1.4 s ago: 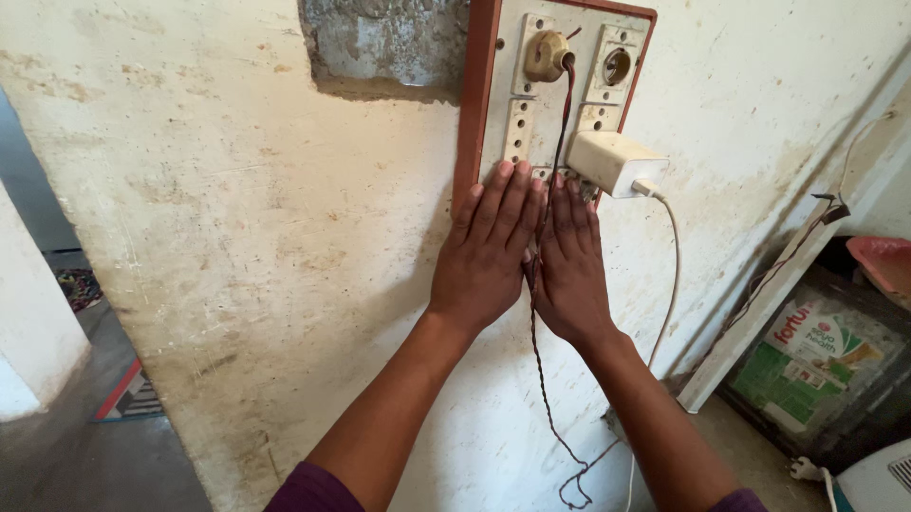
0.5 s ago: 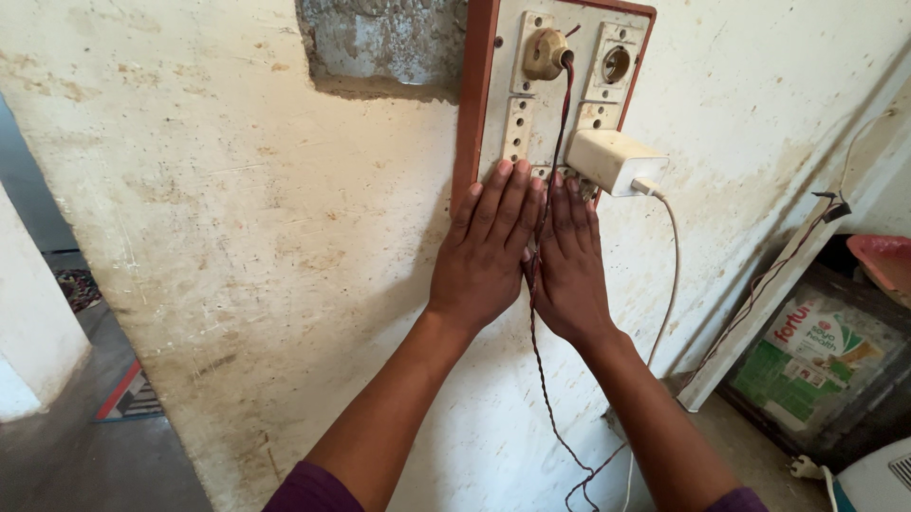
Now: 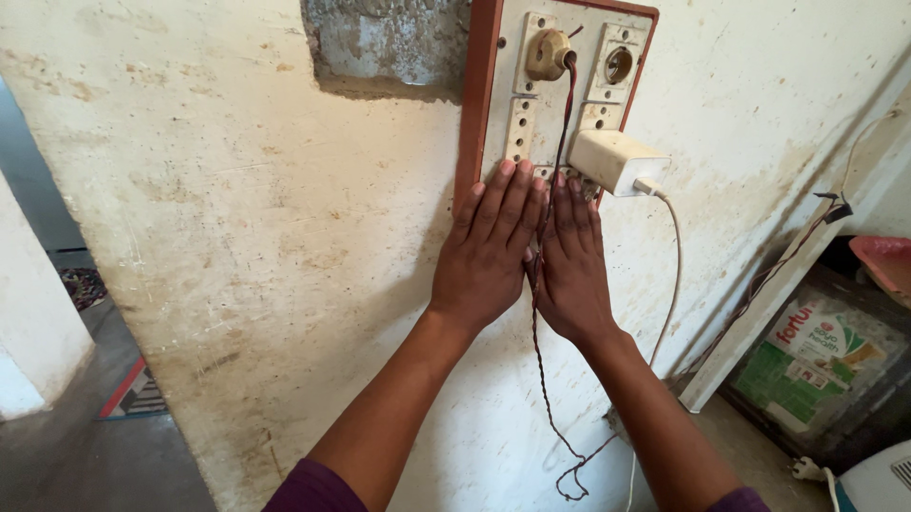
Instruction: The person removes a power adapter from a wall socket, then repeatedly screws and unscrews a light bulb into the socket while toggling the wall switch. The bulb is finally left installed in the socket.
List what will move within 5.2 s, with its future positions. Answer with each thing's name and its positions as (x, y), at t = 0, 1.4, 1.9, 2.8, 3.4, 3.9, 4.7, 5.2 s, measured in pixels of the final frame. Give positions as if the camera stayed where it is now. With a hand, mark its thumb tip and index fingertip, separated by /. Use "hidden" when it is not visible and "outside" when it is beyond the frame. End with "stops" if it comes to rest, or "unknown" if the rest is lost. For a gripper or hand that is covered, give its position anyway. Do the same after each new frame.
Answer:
left hand: (518, 235)/(537, 176) (526, 244)/(539, 197) (526, 243)/(545, 198) (515, 245)/(530, 204) (510, 237)/(531, 207) (493, 251)/(532, 204) (508, 257)/(532, 203) (522, 247)/(539, 193)
right hand: (528, 248)/(547, 186) (537, 262)/(555, 199) (533, 265)/(555, 200) (566, 256)/(565, 213) (578, 265)/(582, 194) (546, 280)/(557, 206) (534, 270)/(553, 204) (529, 263)/(559, 199)

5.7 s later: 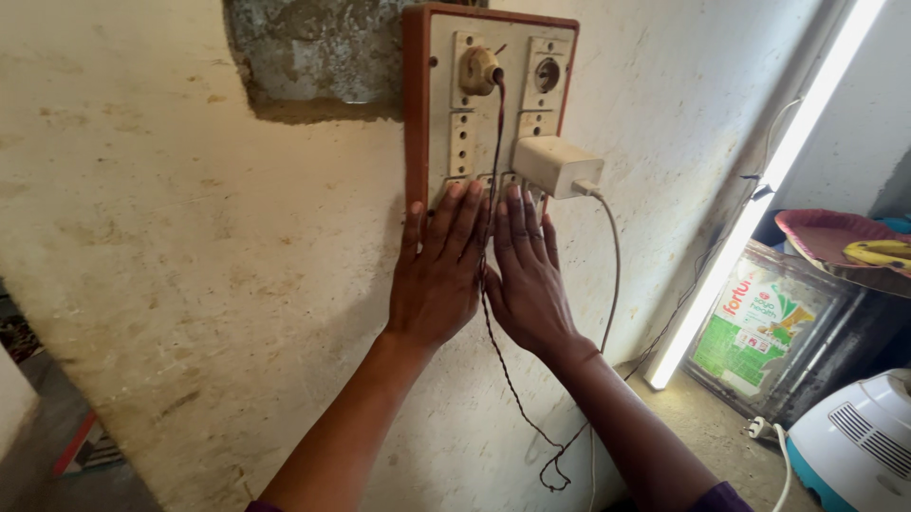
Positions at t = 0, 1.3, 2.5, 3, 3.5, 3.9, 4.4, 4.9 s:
left hand: (480, 257)/(488, 197) (450, 262)/(473, 209) (438, 279)/(468, 228) (439, 280)/(469, 229) (445, 281)/(467, 233) (477, 275)/(484, 235) (549, 218)/(570, 169) (508, 191)/(513, 141)
right hand: (483, 262)/(502, 200) (488, 258)/(516, 196) (486, 262)/(513, 194) (484, 265)/(510, 197) (501, 287)/(516, 219) (519, 283)/(531, 230) (611, 264)/(622, 232) (575, 212)/(575, 138)

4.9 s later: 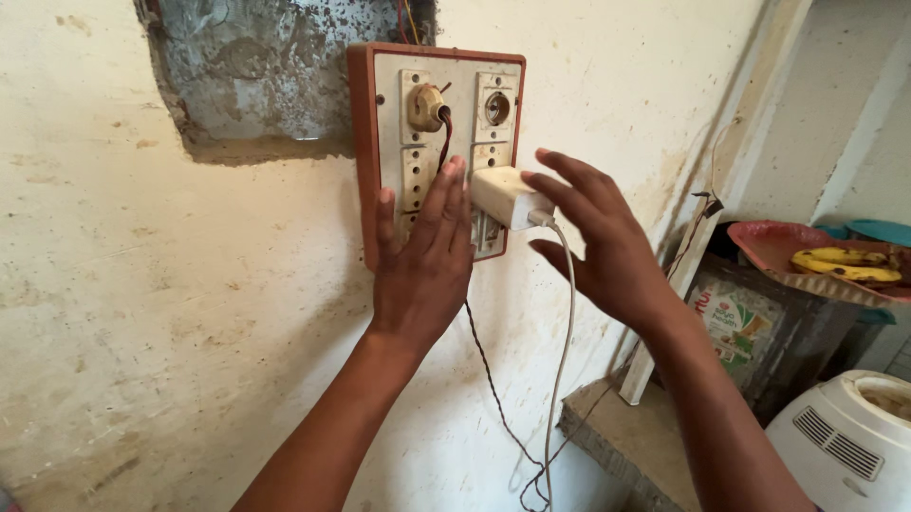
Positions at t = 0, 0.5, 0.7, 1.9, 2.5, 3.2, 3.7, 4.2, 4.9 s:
white power adapter with cable: (511, 196) (506, 198) (505, 196) (504, 187) (520, 200) (566, 299) (622, 378) (674, 424) (657, 412)
left hand: (463, 228)/(463, 179) (465, 238)/(455, 186) (468, 240)/(456, 185) (457, 224)/(471, 167) (527, 193)/(541, 173) (580, 334)/(584, 321) (526, 352)/(546, 332) (438, 326)/(462, 290) (417, 325)/(444, 295)
right hand: (529, 248)/(523, 176) (518, 225)/(507, 178) (522, 223)/(510, 177) (508, 222)/(542, 141) (513, 248)/(516, 228) (625, 348)/(591, 325) (638, 409)/(632, 391) (670, 412)/(679, 410) (705, 294)/(716, 280)

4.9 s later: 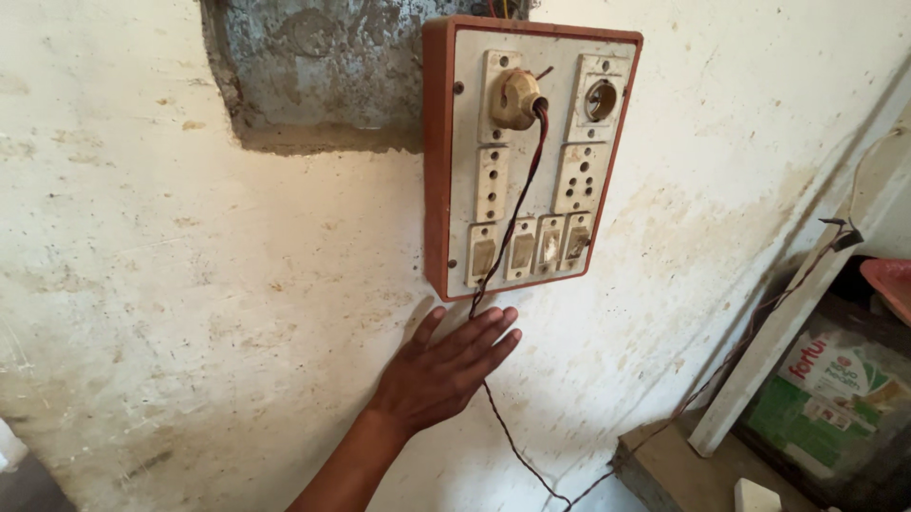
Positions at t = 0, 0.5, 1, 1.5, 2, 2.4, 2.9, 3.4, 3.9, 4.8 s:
white LED light bulb: hidden hidden hidden hidden hidden (622, 322) (560, 307) (544, 341) (568, 429) (539, 452)
left hand: (477, 358)/(511, 328) (481, 361)/(508, 331) (478, 361)/(503, 329) (478, 361)/(502, 330) (491, 358)/(524, 329) (545, 364)/(552, 304) (511, 347)/(502, 295) (487, 392)/(471, 345) (521, 504)/(488, 444) outside/(516, 443)
right hand: (831, 353)/(849, 337) (831, 351)/(848, 330) (815, 347)/(832, 323) (818, 342)/(838, 313) (773, 364)/(807, 312) (586, 350)/(599, 293) (558, 346)/(600, 256) (557, 381)/(594, 288) (571, 452)/(614, 362) (561, 445)/(560, 381)

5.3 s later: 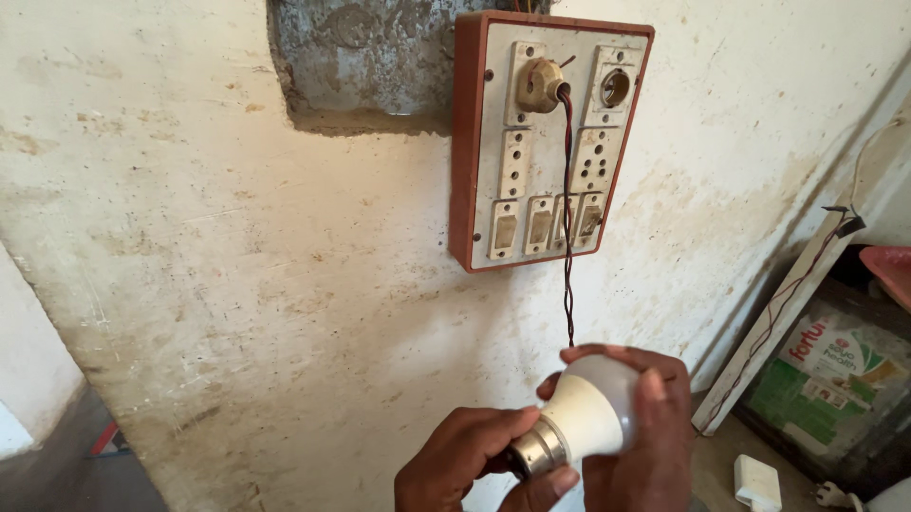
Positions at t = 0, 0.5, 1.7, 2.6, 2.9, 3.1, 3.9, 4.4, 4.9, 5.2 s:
white LED light bulb: (584, 414) (541, 441) (564, 407) (563, 433) (579, 447) (569, 445) (561, 433) (561, 424) (551, 409) (547, 404)
left hand: (570, 470)/(541, 418) (551, 449)/(515, 392) (578, 418)/(550, 332) (571, 429)/(569, 365) (541, 403)/(557, 361) (534, 395)/(552, 361) (551, 396)/(563, 372) (573, 408)/(572, 374) (570, 425)/(538, 367) (575, 432)/(529, 365)
right hand: (642, 372)/(610, 358) (589, 426)/(546, 409) (599, 402)/(554, 374) (619, 424)/(570, 381) (630, 404)/(568, 382) (614, 406)/(559, 382) (610, 407)/(568, 366) (610, 405)/(580, 361) (614, 405)/(591, 357) (599, 408)/(589, 369)

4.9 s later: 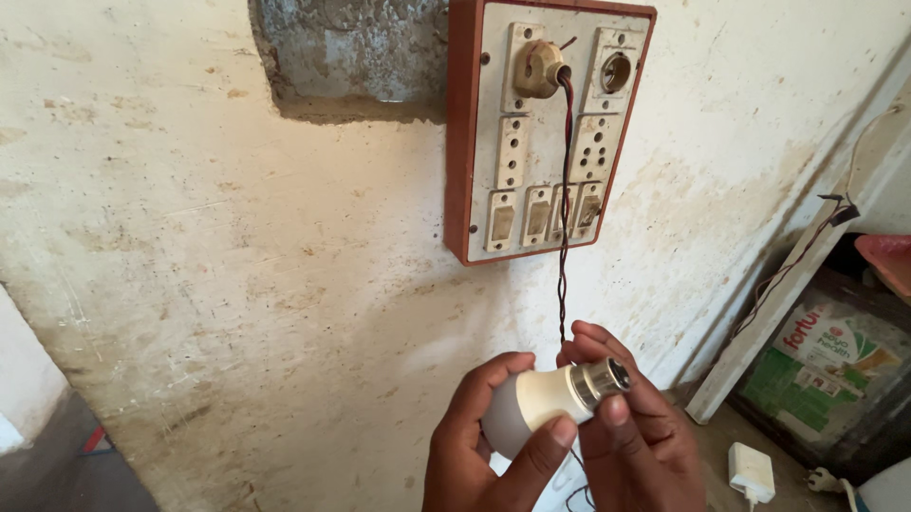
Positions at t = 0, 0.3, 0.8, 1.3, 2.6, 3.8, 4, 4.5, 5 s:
white LED light bulb: (545, 405) (542, 401) (546, 409) (542, 405) (556, 405) (554, 388) (556, 393) (537, 382) (527, 313)
left hand: (564, 424)/(532, 363) (569, 430)/(522, 362) (564, 437)/(531, 366) (566, 437)/(514, 346) (570, 441)/(519, 336) (574, 429)/(524, 337) (580, 429)/(538, 352) (560, 411)/(518, 340) (548, 349)/(513, 276)
right hand: (610, 401)/(586, 351) (595, 404)/(584, 364) (649, 398)/(641, 383) (596, 419)/(606, 383) (692, 390)/(655, 377) (626, 398)/(609, 370) (643, 375)/(622, 350) (591, 393)/(585, 350) (603, 314)/(575, 287)

